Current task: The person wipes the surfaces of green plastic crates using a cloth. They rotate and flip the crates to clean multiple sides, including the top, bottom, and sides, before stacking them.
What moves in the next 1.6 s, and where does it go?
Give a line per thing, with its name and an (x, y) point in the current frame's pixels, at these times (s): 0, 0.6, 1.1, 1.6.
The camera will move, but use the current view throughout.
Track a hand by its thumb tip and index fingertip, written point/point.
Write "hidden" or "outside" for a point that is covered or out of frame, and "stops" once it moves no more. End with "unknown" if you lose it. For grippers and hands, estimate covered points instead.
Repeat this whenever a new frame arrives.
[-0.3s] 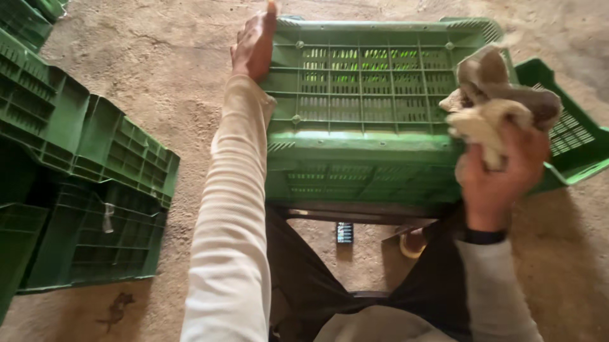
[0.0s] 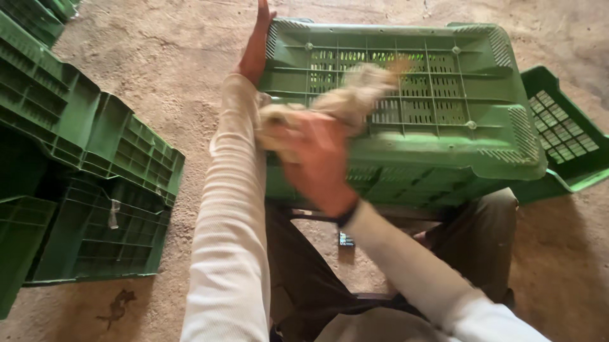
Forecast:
beige cloth: (324, 109) (308, 98) (318, 19) (328, 19)
left hand: (243, 6)/(264, 14) (222, 5)/(264, 11) (207, 11)/(244, 7) (230, 14)/(260, 13)
right hand: (282, 144)/(277, 127) (281, 153)/(260, 126) (267, 33)/(265, 12) (280, 36)/(264, 28)

